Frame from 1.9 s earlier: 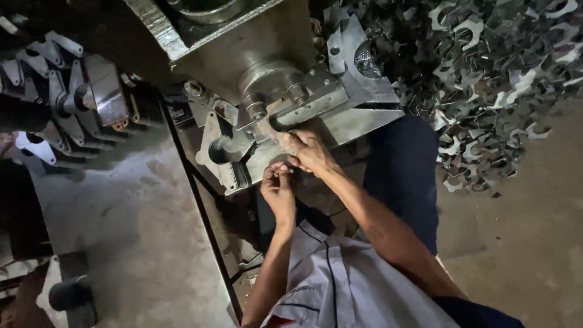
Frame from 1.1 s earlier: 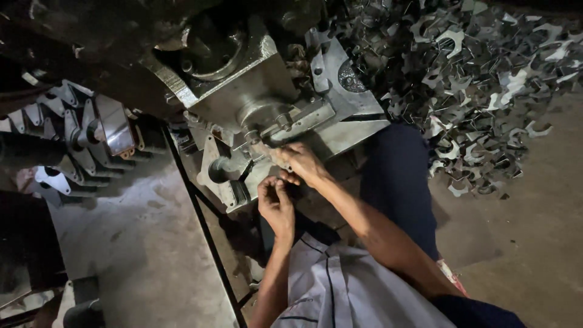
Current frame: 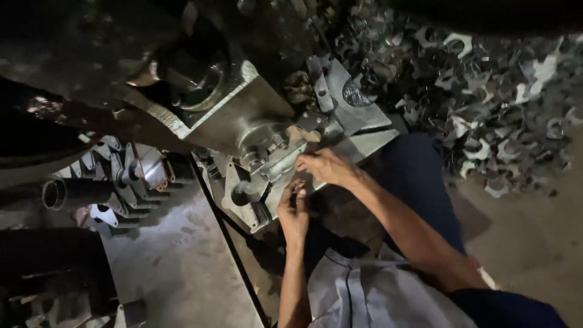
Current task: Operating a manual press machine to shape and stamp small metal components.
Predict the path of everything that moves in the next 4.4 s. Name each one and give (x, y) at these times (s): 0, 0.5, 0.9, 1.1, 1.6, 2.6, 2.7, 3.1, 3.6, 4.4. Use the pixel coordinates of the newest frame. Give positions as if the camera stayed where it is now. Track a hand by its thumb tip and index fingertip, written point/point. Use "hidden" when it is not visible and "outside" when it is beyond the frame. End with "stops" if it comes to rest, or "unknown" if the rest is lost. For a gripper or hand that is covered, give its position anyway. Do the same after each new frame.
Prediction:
flat notched metal plate: (230, 198) (234, 180) (231, 191) (232, 203) (264, 177) (274, 169) (273, 172) (287, 173) (291, 146) (276, 155)
flat notched metal plate: hidden hidden hidden hidden (225, 214) (225, 214) (225, 214) (225, 214) (225, 214) (231, 203)
left hand: (301, 191)/(299, 181) (229, 192)/(216, 190) (230, 203)/(226, 215) (229, 209)/(225, 210) (265, 178)/(272, 187) (268, 174)/(265, 168) (265, 175)/(264, 174) (281, 186)/(285, 178) (291, 195)/(294, 191) (224, 210)/(220, 219)
right hand: (308, 161)/(298, 158) (305, 157)/(300, 157) (298, 152)/(295, 134) (303, 153)/(298, 143) (306, 172)/(304, 176) (299, 159)/(291, 161) (303, 157)/(289, 158) (297, 168)/(290, 170) (301, 163)/(290, 166) (288, 160)/(288, 154)

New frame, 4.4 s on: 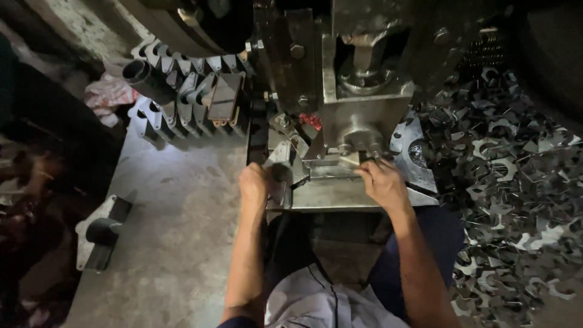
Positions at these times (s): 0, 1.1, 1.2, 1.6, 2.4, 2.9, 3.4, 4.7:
flat notched metal plate: (276, 169) (334, 181) (336, 180) (333, 177) (370, 168) (384, 159) (385, 154) hidden
flat notched metal plate: hidden (273, 179) (273, 179) (273, 179) (273, 179) (273, 179) (278, 155) (323, 175)
left hand: (267, 169)/(258, 173) (326, 198)/(327, 210) (330, 214)/(330, 215) (340, 193)/(332, 174) (338, 192)/(342, 189) (299, 173)/(294, 162) (274, 162)/(259, 169) (320, 198)/(317, 204)
right hand: (362, 171)/(367, 166) (348, 193)/(343, 200) (348, 191)/(344, 197) (379, 179)/(352, 186) (361, 179)/(359, 177) (365, 178)/(364, 175) (381, 166)/(387, 154) (338, 189)/(337, 194)

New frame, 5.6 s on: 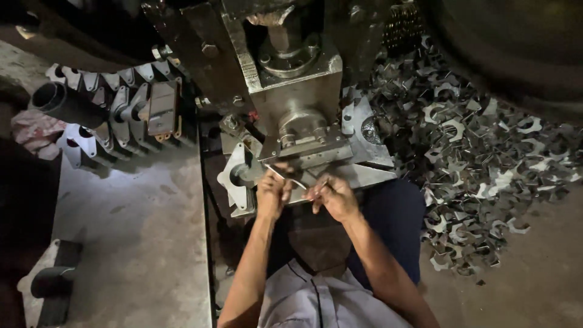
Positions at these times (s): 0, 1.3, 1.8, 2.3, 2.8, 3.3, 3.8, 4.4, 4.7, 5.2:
flat notched metal plate: (290, 179) (307, 146) hidden hidden hidden hidden hidden hidden hidden hidden
flat notched metal plate: (228, 178) (230, 154) (276, 172) (283, 181) (282, 175) (293, 172) (289, 175) (328, 136) (333, 137) (308, 142)
flat notched metal plate: hidden hidden (228, 181) (228, 181) (228, 181) (228, 181) (228, 181) (228, 181) (228, 181) (229, 158)
left hand: (283, 174)/(284, 175) (212, 154)/(206, 158) (268, 190)/(260, 197) (287, 192)/(291, 200) (292, 208)/(294, 209) (295, 182)/(292, 170) (284, 168)/(289, 164) (290, 182)/(294, 180) (258, 167)/(254, 163) (211, 170)/(213, 179)
right hand: (321, 184)/(314, 183) (324, 165)/(320, 158) (325, 188)/(313, 195) (303, 184)/(300, 197) (301, 179)/(299, 192) (326, 170)/(312, 175) (317, 184)/(315, 184) (321, 160)/(312, 156) (319, 158)/(317, 149) (319, 153)/(319, 144)

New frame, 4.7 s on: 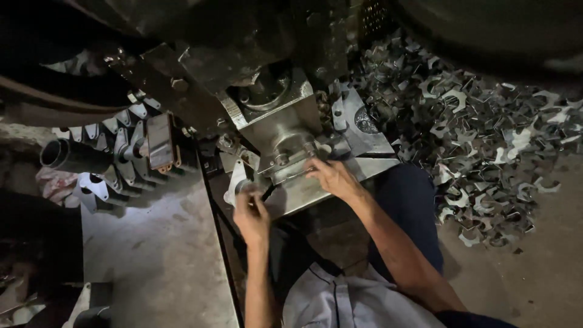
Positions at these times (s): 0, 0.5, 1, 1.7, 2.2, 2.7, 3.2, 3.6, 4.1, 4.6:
flat notched metal plate: (319, 153) (297, 160) hidden hidden hidden hidden hidden hidden hidden hidden
flat notched metal plate: (235, 185) (228, 190) (286, 196) (286, 189) (293, 178) (298, 179) (321, 162) (319, 155) (299, 170) hidden
flat notched metal plate: hidden hidden (233, 208) (233, 208) (233, 208) (233, 208) (233, 208) (238, 189) (235, 200) (238, 204)
left hand: (256, 195)/(252, 191) (214, 204)/(218, 213) (279, 197)/(283, 207) (288, 211)/(289, 213) (289, 189)/(282, 177) (292, 194)/(292, 184) (280, 206)/(278, 197) (237, 200)/(220, 206) (223, 207)/(217, 215) (223, 212)/(222, 215)
right hand: (312, 172)/(309, 165) (311, 167)/(310, 158) (328, 186)/(321, 196) (305, 194)/(305, 203) (318, 176)/(311, 182) (310, 196)/(305, 197) (320, 179)/(309, 181) (313, 178)/(307, 167) (313, 176)/(316, 169) (344, 188)/(337, 192)

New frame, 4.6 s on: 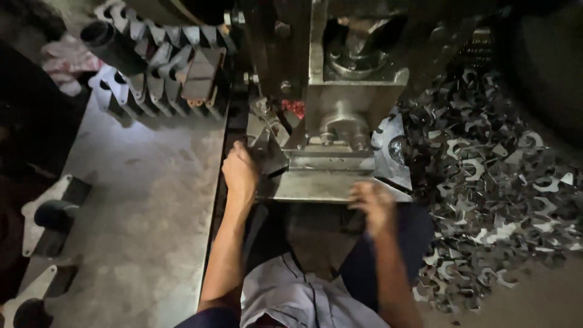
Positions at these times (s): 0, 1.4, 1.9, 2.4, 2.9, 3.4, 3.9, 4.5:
flat notched metal plate: (260, 155) (313, 156) (314, 172) (344, 166) (352, 147) (355, 147) (340, 150) (424, 167)
flat notched metal plate: hidden (249, 153) (249, 153) (249, 153) (249, 153) (249, 153) (251, 150) (285, 179)
left hand: (245, 154)/(242, 156) (306, 184)/(303, 168) (309, 166)/(310, 166) (312, 185)/(318, 184) (319, 195)/(323, 195) (293, 172)/(296, 169) (246, 159)/(235, 168) (275, 173)/(269, 180)
right hand: (368, 186)/(357, 188) (353, 163)/(324, 177) (348, 179)/(337, 177) (343, 171)/(336, 173) (341, 166)/(334, 157) (344, 166)/(336, 160) (339, 158)/(349, 146) (433, 162)/(420, 162)

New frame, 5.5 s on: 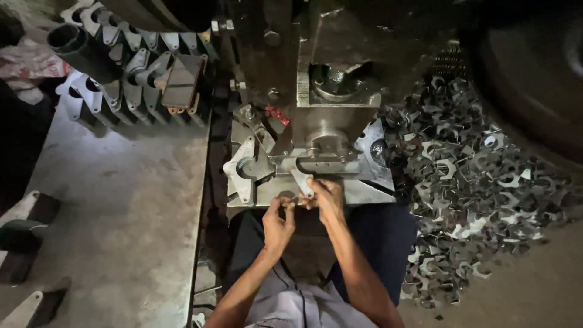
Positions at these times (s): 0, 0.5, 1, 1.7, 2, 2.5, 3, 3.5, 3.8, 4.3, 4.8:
flat notched metal plate: (297, 173) (302, 169) (302, 184) (331, 162) (317, 160) (394, 157) hidden hidden hidden hidden hidden
flat notched metal plate: (234, 169) (234, 169) (234, 169) (234, 169) (230, 164) (225, 168) (232, 168) (288, 191) (289, 176) (285, 177) (298, 171)
left hand: (291, 206)/(288, 202) (293, 173)/(294, 166) (294, 182)/(298, 180) (264, 182)/(266, 180) (226, 169)/(208, 172) (216, 172)/(212, 180) (213, 173)/(208, 171) (280, 190)/(279, 194) (281, 191)/(281, 192) (281, 196)/(281, 195) (284, 172)/(289, 166)
right hand: (311, 181)/(307, 186) (329, 176)/(319, 170) (312, 182)/(305, 181) (313, 174)/(314, 165) (320, 167)/(332, 156) (398, 168)/(393, 166) (309, 204)/(305, 204) (298, 203)/(288, 214) (297, 186)/(292, 198) (296, 180)/(289, 193) (323, 176)/(311, 173)

